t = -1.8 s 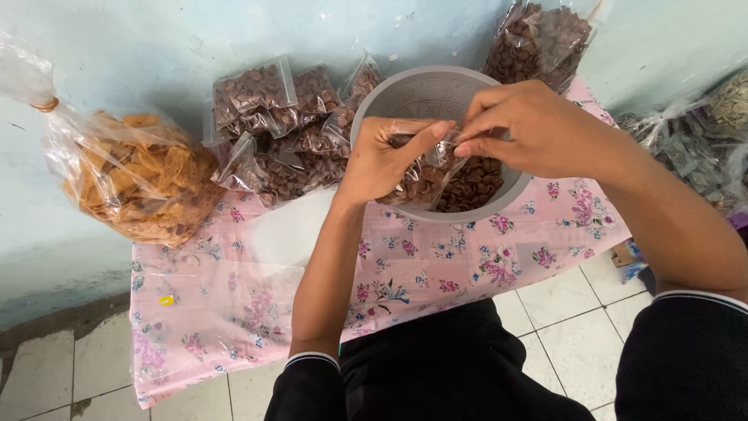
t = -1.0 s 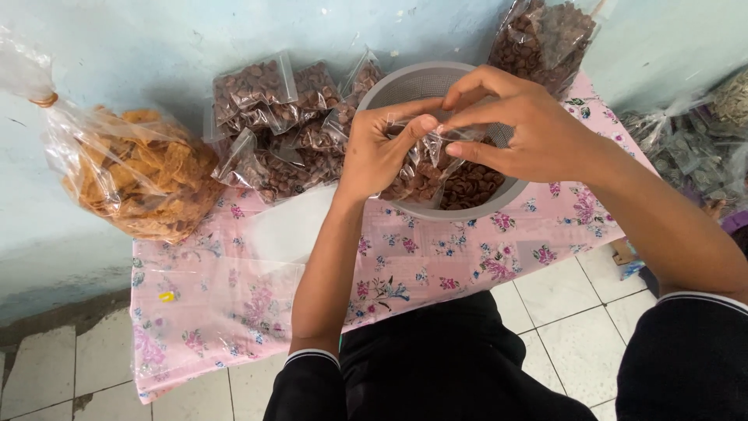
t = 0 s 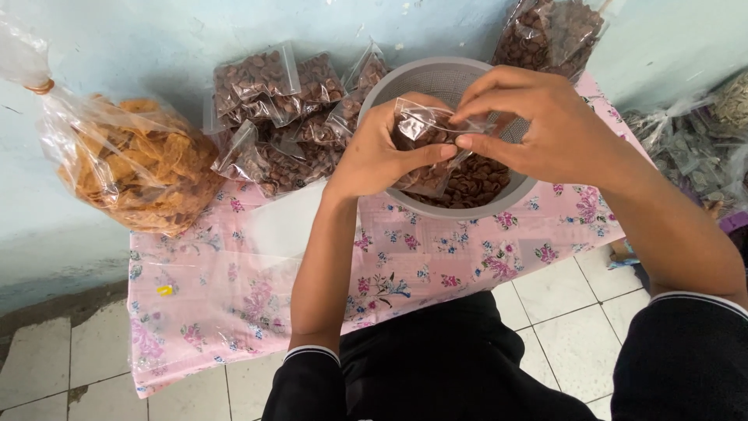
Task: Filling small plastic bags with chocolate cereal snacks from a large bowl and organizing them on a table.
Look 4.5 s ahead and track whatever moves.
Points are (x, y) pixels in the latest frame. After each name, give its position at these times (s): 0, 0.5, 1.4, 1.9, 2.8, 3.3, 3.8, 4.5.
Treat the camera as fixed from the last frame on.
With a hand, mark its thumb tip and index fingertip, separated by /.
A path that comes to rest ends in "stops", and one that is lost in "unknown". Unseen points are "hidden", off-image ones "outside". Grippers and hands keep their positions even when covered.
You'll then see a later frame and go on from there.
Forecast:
small zip bag full of chocolate cereal: (425, 147) (429, 144) (436, 129) (453, 117) (455, 136) (450, 136) (451, 130) (431, 119)
left hand: (454, 147)/(449, 117) (456, 123)/(453, 102) (449, 101)/(446, 94) (462, 111)/(450, 88) (471, 116)/(475, 102) (460, 101)/(461, 93) (435, 93)/(439, 94) (447, 96)/(443, 72)
right hand: (461, 142)/(452, 121) (459, 127)/(437, 111) (468, 105)/(476, 88) (488, 89)/(486, 73) (475, 116)/(456, 110) (469, 128)/(469, 107) (475, 85)/(475, 72) (452, 105)/(453, 107)

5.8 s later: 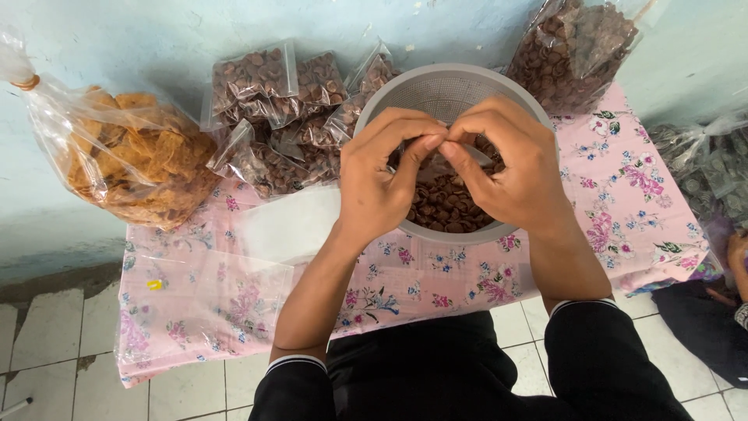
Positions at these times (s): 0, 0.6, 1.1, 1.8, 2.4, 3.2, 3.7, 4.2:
left hand: (431, 133)/(445, 133) (423, 133)/(431, 130) (426, 139)/(431, 134) (438, 142)/(443, 139) (438, 143)/(447, 141) (436, 142)/(407, 134) (437, 148)/(401, 114) (432, 149)/(411, 108)
right hand: (442, 143)/(448, 140) (435, 152)/(436, 155) (433, 150)/(435, 157) (440, 139)/(441, 150) (438, 148)/(444, 152) (445, 155)/(446, 159) (452, 151)/(458, 143) (456, 152)/(460, 149)

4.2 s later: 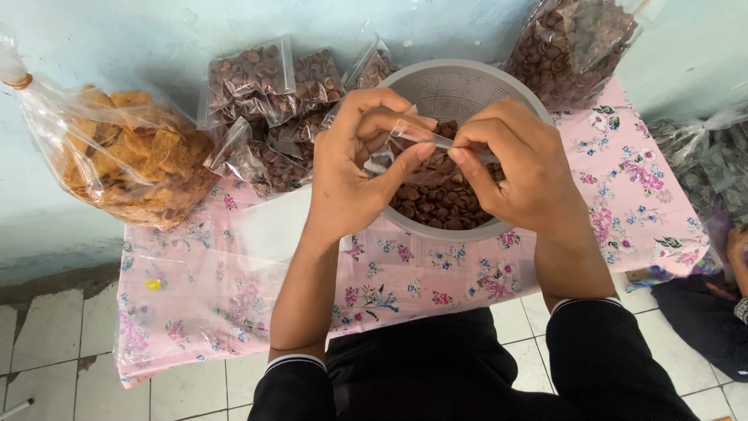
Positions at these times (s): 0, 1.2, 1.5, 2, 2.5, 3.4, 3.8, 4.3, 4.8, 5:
small zip bag full of chocolate cereal: (432, 158) (489, 115) (489, 117) (481, 135) (467, 142) (459, 144) (460, 148) (455, 151) (526, 82) (472, 41)
left hand: (430, 145)/(408, 104) (435, 130)/(440, 136) (448, 136)/(446, 140) (447, 145)/(450, 148) (447, 139)/(446, 142) (443, 133)/(446, 139) (450, 136)/(449, 144) (452, 131)/(450, 135) (197, 106)/(172, 90) (51, 160)/(32, 146)
right hand: (454, 148)/(459, 145) (481, 130)/(495, 47) (485, 140)/(492, 55) (482, 153)/(466, 85) (468, 159)/(453, 95) (477, 150)/(445, 107) (488, 153)/(459, 125) (471, 170)/(462, 136) (501, 114)/(554, 54) (451, 78)/outside

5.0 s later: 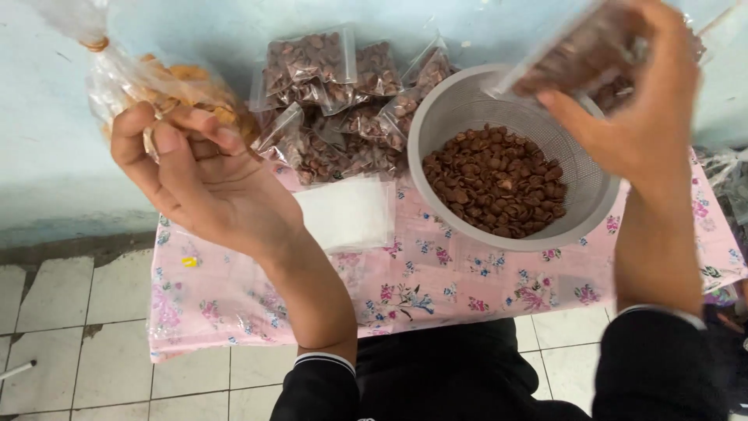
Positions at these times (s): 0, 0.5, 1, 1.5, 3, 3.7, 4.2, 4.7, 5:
small zip bag full of chocolate cereal: (573, 56) (393, 59) stops
small clear zip bag, nearly empty: hidden hidden hidden (338, 215) (518, 134) (490, 131) (456, 109) (462, 116) (469, 116)
left hand: (163, 135)/(148, 120) (150, 134)/(118, 108) (125, 146)/(127, 123) (132, 158)/(169, 153) (576, 203)/(543, 86) (534, 163)/(542, 103) (486, 126)/(499, 69) (502, 134)/(506, 78) (513, 135)/(508, 74)
right hand: (540, 90)/(617, 4) (390, 72)/(400, 23) (388, 56)/(388, 3) (401, 253)/(341, 227) (543, 152)/(541, 93) (525, 154)/(535, 102) (487, 234)/(489, 187) (504, 205)/(505, 185) (522, 161)/(520, 155)

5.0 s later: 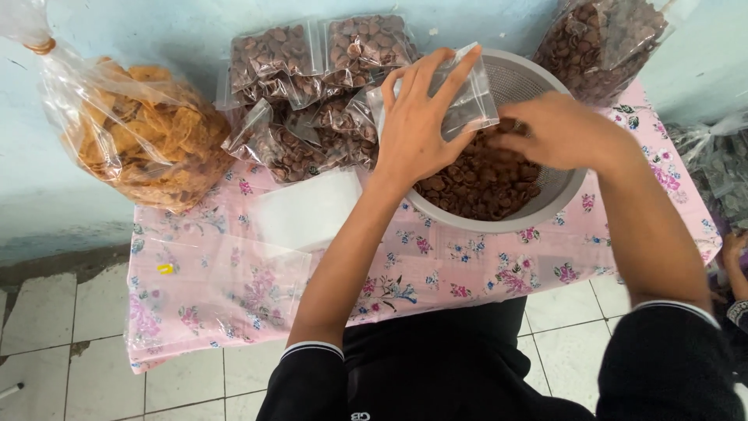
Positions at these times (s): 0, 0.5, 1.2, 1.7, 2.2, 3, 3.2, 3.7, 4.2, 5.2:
small clear zip bag, nearly empty: (438, 99) (450, 102) (431, 87) (438, 97) (441, 103) (445, 109) (448, 111) (448, 110) (449, 107) (439, 100)
left hand: (485, 116)/(474, 53) (472, 121)/(484, 65) (458, 102)/(440, 36) (487, 129)/(451, 46) (471, 127)/(464, 56) (472, 136)/(475, 55) (475, 135)/(476, 57) (472, 139)/(477, 60) (472, 141)/(480, 55) (472, 122)/(481, 45)
right hand: (496, 143)/(495, 137) (501, 125)/(498, 110) (442, 197)/(409, 167) (461, 167)/(462, 169) (500, 95)/(500, 96) (490, 100)/(491, 84) (494, 95)/(492, 80) (494, 99)/(494, 83) (502, 92)/(497, 74) (465, 214)/(452, 184)

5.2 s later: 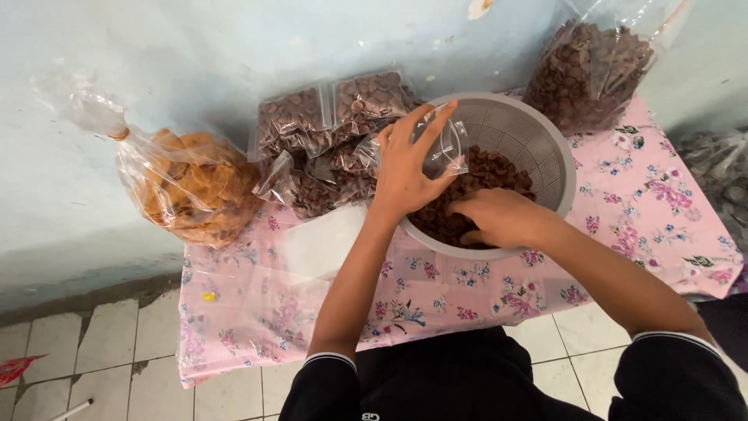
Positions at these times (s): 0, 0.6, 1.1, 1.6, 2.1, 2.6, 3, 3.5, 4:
right hand: (461, 242)/(449, 215) (453, 238)/(454, 229) (471, 205)/(458, 195) (482, 170)/(473, 169) (490, 130)/(488, 116) (469, 143)/(465, 127) (472, 145)/(465, 131) (471, 150)/(465, 127) (469, 148)/(468, 132)

